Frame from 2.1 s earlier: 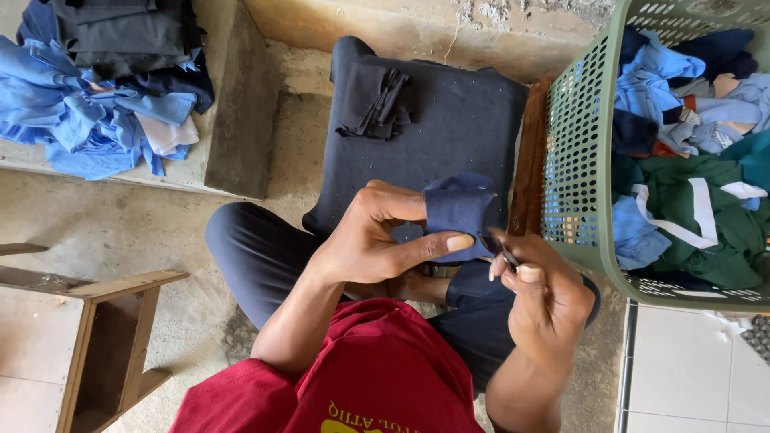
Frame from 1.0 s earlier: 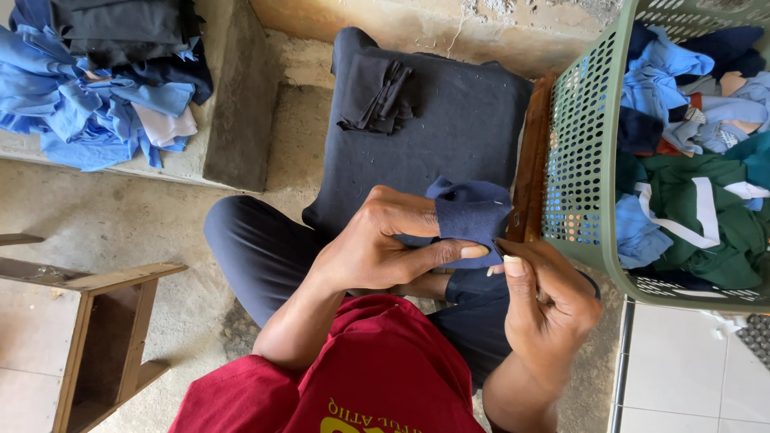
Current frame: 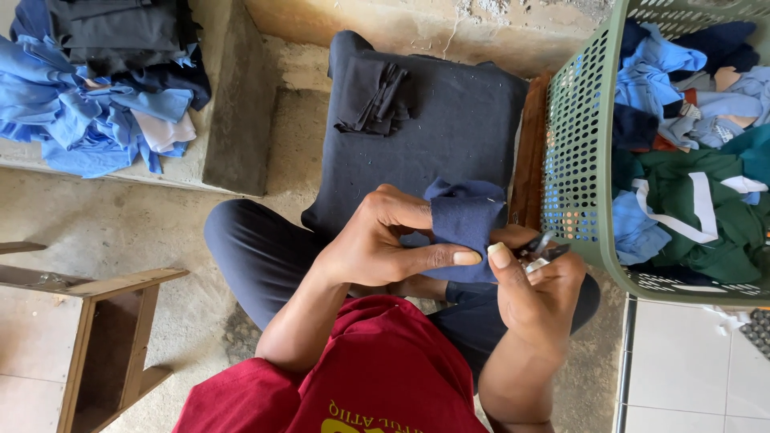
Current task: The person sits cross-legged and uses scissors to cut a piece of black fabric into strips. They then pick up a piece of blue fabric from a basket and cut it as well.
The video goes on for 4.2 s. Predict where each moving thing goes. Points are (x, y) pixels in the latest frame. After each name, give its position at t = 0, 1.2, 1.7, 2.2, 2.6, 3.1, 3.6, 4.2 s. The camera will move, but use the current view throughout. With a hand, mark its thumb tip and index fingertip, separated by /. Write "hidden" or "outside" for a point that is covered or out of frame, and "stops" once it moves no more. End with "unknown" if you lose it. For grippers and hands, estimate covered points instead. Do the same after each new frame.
navy blue fabric piece: (464, 224) (447, 206) (458, 217) (474, 221) (467, 212) (463, 230) (436, 227) (454, 161)
black thread snips: (539, 253) (519, 309) (502, 249) (541, 259) (548, 279) (533, 290) (527, 220) (493, 179)
left hand: (460, 262)/(472, 231) (446, 233)/(459, 216) (459, 242)/(473, 237) (480, 246)/(494, 226) (471, 229)/(487, 213) (470, 220)/(473, 223) (451, 217)/(474, 205) (479, 138)/(495, 147)
right hand: (487, 250)/(487, 248) (471, 334)/(469, 310) (499, 257)/(483, 225) (513, 253)/(511, 231) (490, 246)/(506, 247) (483, 263)/(486, 258) (470, 212)/(475, 232) (455, 179)/(469, 167)

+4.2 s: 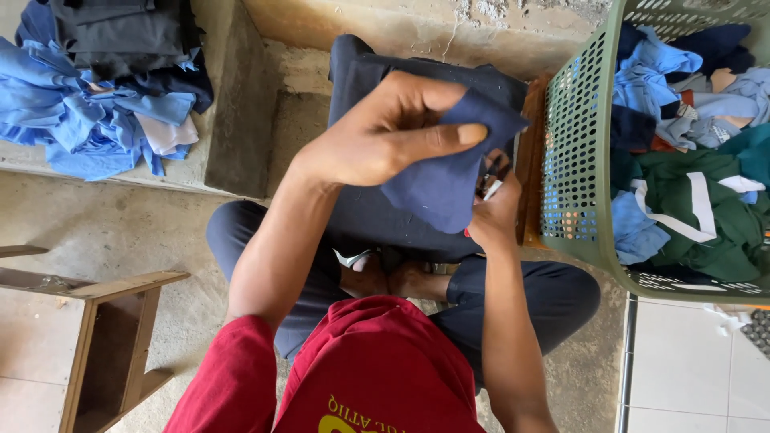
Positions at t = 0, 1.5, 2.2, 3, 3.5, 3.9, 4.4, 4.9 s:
navy blue fabric piece: (451, 162) (419, 157) (460, 211) (437, 203) (417, 149) (409, 139) (411, 138) (422, 142)
black thread snips: (491, 180) (536, 189) (521, 192) (499, 210) (526, 217) (558, 211) (573, 187) (588, 182)
left hand: (475, 139)/(491, 148) (348, 74)/(358, 73) (458, 208)/(467, 180) (447, 164)/(449, 161) (377, 74)/(377, 81) (328, 53)/(327, 53) (315, 55)/(318, 58) (319, 61)/(322, 66)
right hand: (454, 180)/(467, 168) (509, 175)/(499, 192) (495, 172)/(487, 208) (447, 217)/(473, 240) (488, 235)/(494, 233) (516, 221)/(527, 230) (533, 191)/(530, 190) (548, 187)/(540, 184)

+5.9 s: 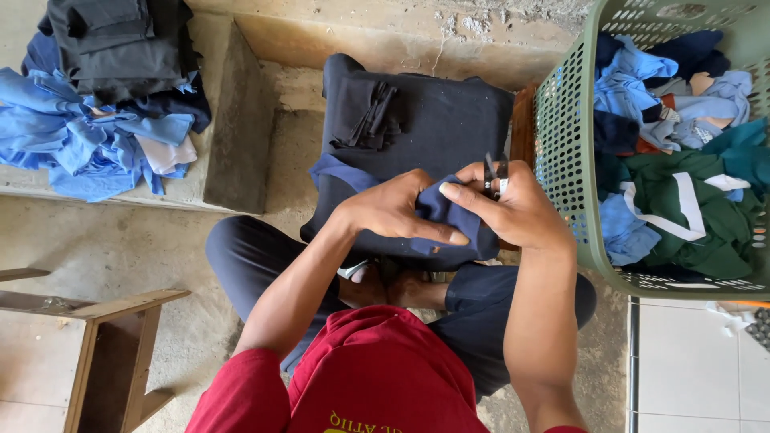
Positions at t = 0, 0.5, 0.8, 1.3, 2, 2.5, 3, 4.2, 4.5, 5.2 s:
navy blue fabric piece: (445, 214) (430, 183) (432, 186) (435, 182) (427, 184) (434, 198) (429, 206) (428, 207) (423, 208) (423, 214)
black thread snips: (494, 177) (528, 218) (549, 227) (530, 230) (501, 258) (545, 246) (545, 250) (550, 254) (541, 258) (494, 251)
left hand: (460, 245)/(429, 241) (458, 199)/(435, 223) (458, 202)/(446, 224) (464, 182)/(454, 215) (463, 205)/(446, 210) (472, 227)/(455, 230) (466, 234)/(453, 236) (469, 235)/(456, 235) (465, 235)/(453, 230) (459, 243)/(455, 230)
right hand: (450, 188)/(451, 196) (457, 219)/(473, 199) (481, 214)/(482, 220) (459, 220)/(464, 213) (536, 248)/(462, 238) (486, 228)/(496, 224) (484, 229)/(492, 229) (495, 231)/(497, 238) (490, 248)/(496, 250) (497, 264)/(488, 237)

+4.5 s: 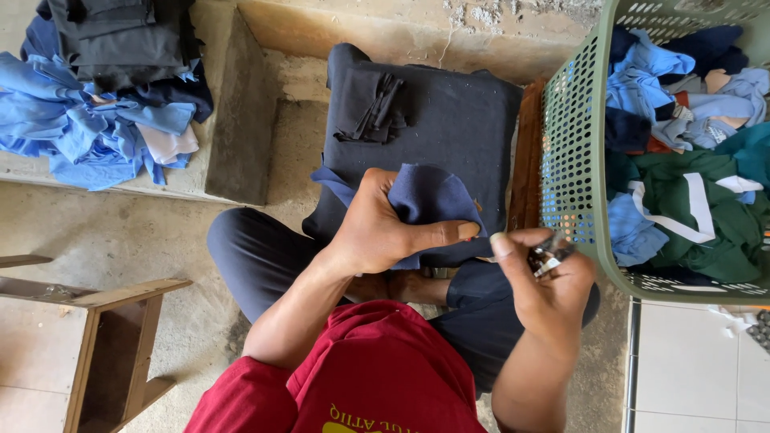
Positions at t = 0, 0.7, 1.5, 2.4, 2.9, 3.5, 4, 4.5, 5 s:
navy blue fabric piece: (431, 202) (430, 209) (434, 215) (435, 219) (436, 219) (438, 221) (441, 225) stops
black thread snips: (550, 255) (502, 248) (500, 248) (497, 248) (500, 247) hidden hidden hidden hidden
left hand: (474, 231)/(461, 226) (467, 239)/(463, 226) (471, 245)/(469, 231) (472, 250)/(473, 234) (472, 249)/(472, 233) (474, 254)/(477, 230) (476, 257)/(480, 241) (479, 257)/(479, 244) (479, 260)/(481, 249)
right hand: (497, 243)/(503, 245) (505, 261)/(496, 232) (502, 257)/(486, 266) (502, 256)/(488, 264) (505, 255)/(495, 244) (500, 250)/(486, 267) (502, 250)/(488, 269) (502, 251)/(489, 264) (500, 250)/(486, 249)

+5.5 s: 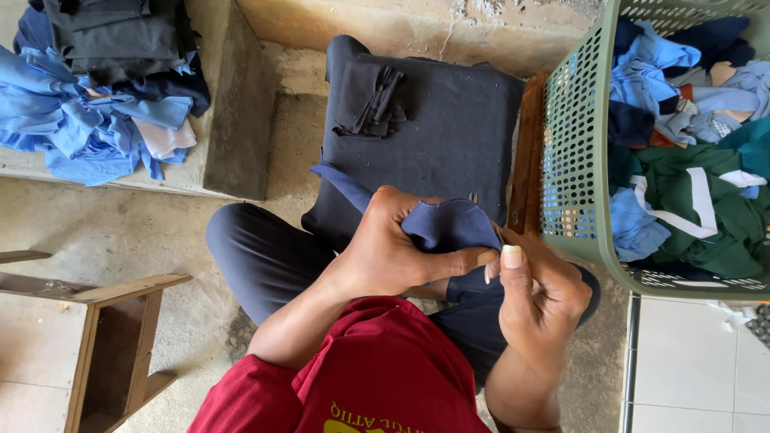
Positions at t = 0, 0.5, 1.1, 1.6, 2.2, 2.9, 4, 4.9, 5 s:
navy blue fabric piece: (450, 226) (451, 227) (453, 229) (456, 231) (458, 235) (458, 239) (462, 243) (463, 253) (463, 253)
left hand: (486, 261)/(487, 250) (485, 262)/(481, 256) (486, 263)/(486, 252) (490, 266)/(488, 249) (486, 267)/(486, 238) (477, 272)/(495, 215) (477, 278)/(500, 215) (482, 296)/(505, 221) (483, 298)/(509, 219)
right hand: (507, 249)/(498, 231) (503, 247)/(487, 248) (506, 247)/(496, 235) (505, 242)/(497, 233) (508, 239)/(496, 238) (505, 246)/(501, 237) (508, 249)/(511, 233) (508, 251)/(518, 238) (505, 255)/(518, 236)

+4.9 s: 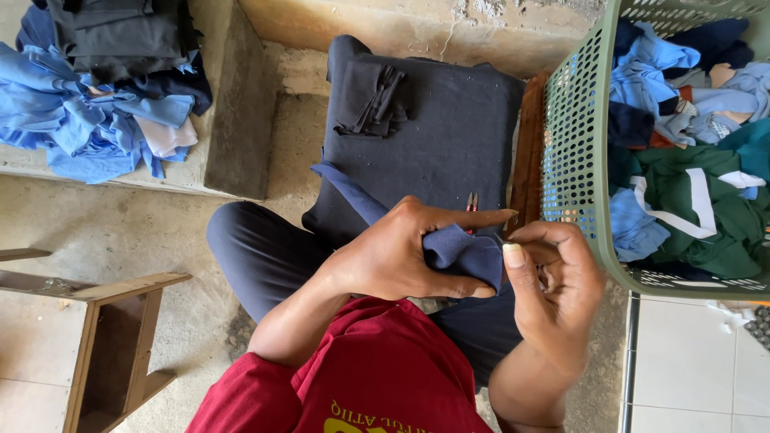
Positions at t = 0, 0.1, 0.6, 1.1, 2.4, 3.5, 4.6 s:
navy blue fabric piece: (463, 253) (463, 252) (463, 257) (463, 261) (465, 265) (432, 209) (463, 168)
black thread snips: (505, 243) (505, 244) (505, 245) (508, 248) (510, 256) (495, 197) hidden
left hand: (483, 295)/(506, 220) (483, 297)/(509, 219) (479, 306)/(513, 223) (478, 310)/(513, 228) (476, 314)/(513, 230) (461, 256)/(462, 216) (501, 176)/(503, 166)
right hand: (508, 251)/(519, 237) (506, 254)/(518, 235) (506, 254)/(517, 239) (503, 257)/(514, 237) (502, 259)/(523, 241) (483, 196)/(496, 195) (438, 220)/(453, 199)

